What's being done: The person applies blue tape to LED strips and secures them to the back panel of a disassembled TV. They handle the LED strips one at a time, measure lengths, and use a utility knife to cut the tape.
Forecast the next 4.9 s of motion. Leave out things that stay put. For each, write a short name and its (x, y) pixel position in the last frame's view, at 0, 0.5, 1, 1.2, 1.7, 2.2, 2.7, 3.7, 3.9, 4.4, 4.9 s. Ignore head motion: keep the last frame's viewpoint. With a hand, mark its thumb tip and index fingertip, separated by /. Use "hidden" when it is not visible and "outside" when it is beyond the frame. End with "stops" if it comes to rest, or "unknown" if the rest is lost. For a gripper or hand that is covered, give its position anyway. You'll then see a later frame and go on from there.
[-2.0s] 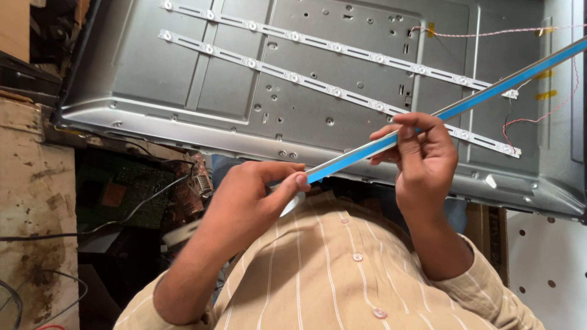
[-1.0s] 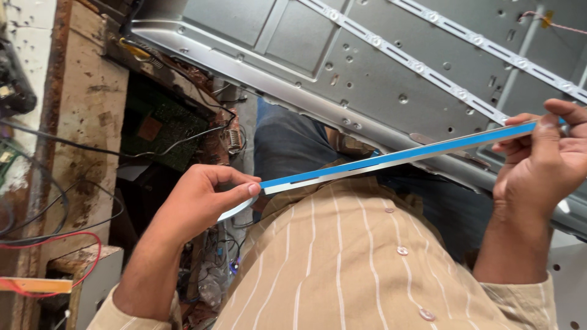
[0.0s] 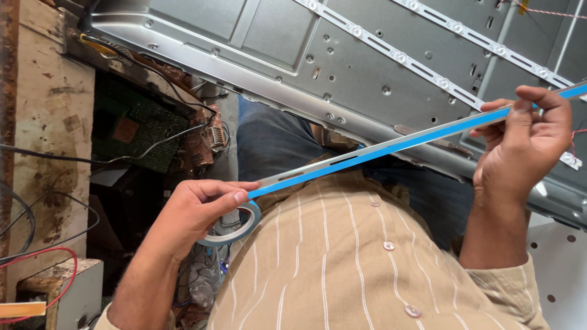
long LED backlight strip: (463, 126) (461, 125) (459, 125) (457, 125) (457, 128) (448, 134) (429, 145) (416, 152) (405, 153) (400, 148) (411, 138)
roll of blue tape: (229, 222) (234, 222) (237, 218) (238, 216) (245, 207) (243, 203) (245, 223) (253, 235) (251, 231) (243, 225) (253, 217)
left hand: (242, 193)/(253, 189) (245, 193)/(252, 190) (247, 191)/(254, 187) (247, 188)/(254, 185) (248, 181)/(257, 179) (242, 182)/(250, 180) (237, 200)/(247, 195) (258, 208)/(264, 207) (256, 208)/(266, 209) (250, 204)/(258, 207) (260, 193)/(267, 194)
right hand: (518, 100)/(522, 96) (517, 99)/(518, 95) (515, 99)/(517, 96) (516, 101)/(518, 94) (519, 102)/(520, 92) (519, 107)/(522, 99) (494, 114)/(534, 92) (376, 168)/(372, 151) (345, 176)/(347, 156) (302, 180)/(290, 168) (275, 186)/(281, 160)

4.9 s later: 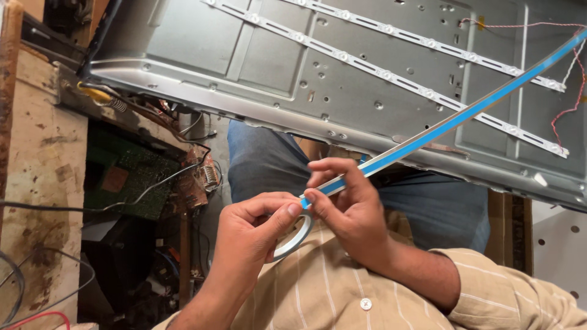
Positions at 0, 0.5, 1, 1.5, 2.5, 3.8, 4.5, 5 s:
long LED backlight strip: (454, 121) (450, 124) (446, 122) (440, 112) (436, 118) (452, 135) (409, 156) (378, 176)
roll of blue tape: (289, 235) (269, 228) (288, 238) (276, 227) (285, 221) (269, 237) (271, 261) (260, 249)
thin metal utility knife: hidden hidden hidden hidden hidden (323, 194) (347, 252) (350, 263)
left hand: (294, 206)/(300, 207) (297, 214)/(296, 208) (294, 221)/(301, 222) (281, 206)/(283, 210) (290, 196)/(297, 197) (279, 206)/(284, 209) (286, 236)/(288, 235) (287, 248)/(283, 242)
right hand: (309, 196)/(313, 168) (316, 196)/(312, 184) (308, 211)/(318, 183) (434, 160)/(432, 156) (515, 169)/(519, 165) (317, 219)/(314, 212) (326, 243)/(316, 228) (313, 251)/(306, 241)

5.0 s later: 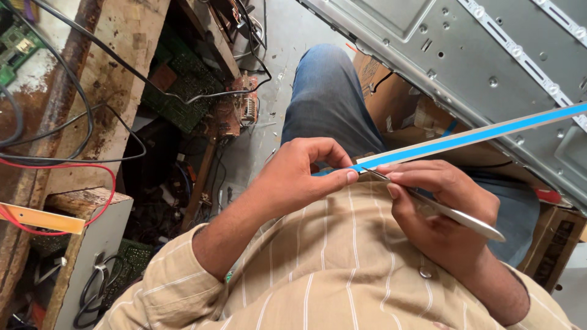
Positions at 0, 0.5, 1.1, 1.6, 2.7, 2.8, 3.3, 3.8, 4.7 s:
long LED backlight strip: (504, 128) (506, 127) (503, 124) (500, 126) (494, 129) (493, 130) (486, 130) stops
roll of blue tape: (323, 171) (319, 170) (316, 166) (315, 165) (307, 162) (307, 163) (303, 165) (301, 170) (291, 160)
thin metal utility knife: (436, 205) (423, 200) (402, 195) (389, 196) (392, 201) (398, 203) (383, 195) (373, 195) (380, 198)
left hand: (353, 178)/(346, 174) (348, 175)/(339, 173) (347, 174)/(333, 163) (341, 171)/(328, 162) (323, 163)/(322, 161) (322, 164)/(321, 162) (321, 166)/(317, 163) (323, 168)/(318, 165) (310, 153)/(304, 153)
right hand: (392, 185)/(395, 170) (383, 177)/(385, 162) (374, 184)/(365, 165) (364, 182)/(355, 164) (363, 190)/(359, 174) (367, 189)/(361, 173) (355, 185)/(350, 169) (349, 185)/(343, 168) (352, 190)/(349, 175)

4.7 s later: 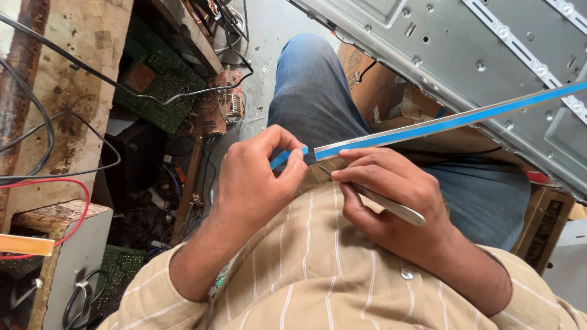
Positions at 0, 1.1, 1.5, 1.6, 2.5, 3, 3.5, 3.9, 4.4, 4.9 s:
long LED backlight strip: (477, 116) (418, 63) outside outside outside stops
long LED backlight strip: (571, 11) (571, 11) (571, 11) (571, 11) outside (496, 23) (422, 63) (420, 61) (420, 61) (378, 35)
roll of blue tape: (280, 160) (246, 98) outside outside outside outside (430, 18) (529, 183) outside outside
thin metal utility knife: (374, 196) outside outside outside outside outside outside outside outside outside
left hand: (299, 152)/(293, 153) (228, 36)/(224, 26) outside outside outside outside outside (546, 192)/(557, 185) outside outside
right hand: (345, 189)/(341, 173) (563, 110)/outside outside outside outside outside outside outside outside outside

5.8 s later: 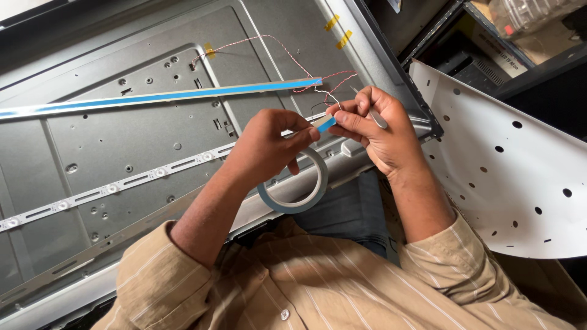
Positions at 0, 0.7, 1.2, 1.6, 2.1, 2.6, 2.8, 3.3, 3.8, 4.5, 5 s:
long LED backlight strip: (147, 223) (145, 226) (149, 223) (151, 218) (150, 219) (140, 207) (138, 207) (145, 199) (143, 202) (146, 205) (157, 206)
roll of blue tape: (293, 179) (296, 177) (297, 177) (297, 178) (289, 180) (281, 163) (274, 161) (265, 163) (265, 169) (265, 169) (234, 185)
thin metal utility knife: (371, 110) (373, 109) (374, 112) (369, 114) (372, 114) (393, 128) (402, 134) (356, 153) (309, 172) stops
left hand: (319, 132)/(312, 139) (315, 133)/(312, 144) (316, 132)/(313, 144) (318, 132)/(311, 143) (312, 132)/(297, 149) (298, 120)/(292, 125) (293, 119)/(285, 129) (287, 117)/(282, 128) (287, 125)/(282, 134) (285, 125)/(283, 128) (262, 145)/(251, 151)
right hand: (341, 112)/(361, 108) (345, 113)/(365, 109) (344, 116)/(365, 108) (340, 121)/(361, 111) (345, 118)/(367, 109) (368, 94)/(355, 97) (377, 102)/(368, 86) (312, 155)/(322, 132) (334, 98)/(311, 102) (312, 108)/(306, 96) (356, 72)/(346, 62)

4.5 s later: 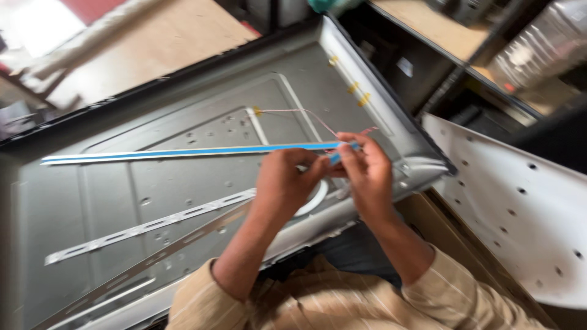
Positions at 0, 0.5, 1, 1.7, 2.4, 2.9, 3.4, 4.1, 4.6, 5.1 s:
long LED backlight strip: (197, 236) (200, 240) (204, 240) (204, 239) (218, 226) (249, 213) (243, 222) (248, 225) (257, 223) (255, 231)
roll of blue tape: (308, 196) (283, 208) (282, 214) (285, 208) (272, 217) (243, 245) (247, 251) (260, 250) (257, 257) (213, 289)
left hand: (326, 159)/(323, 163) (308, 175)/(297, 181) (302, 181)/(294, 187) (306, 178)/(300, 182) (298, 177)/(285, 184) (270, 206)/(262, 212) (270, 214)/(262, 221) (276, 217)/(271, 219) (274, 219)/(271, 221) (231, 254)/(231, 249)
right hand: (346, 146)/(341, 138) (381, 118)/(372, 112) (379, 118)/(367, 112) (322, 156)/(339, 123) (332, 143)/(323, 137) (354, 131)/(346, 121) (356, 139)/(345, 130) (298, 187)/(311, 150) (301, 184)/(293, 174) (336, 152)/(328, 142)

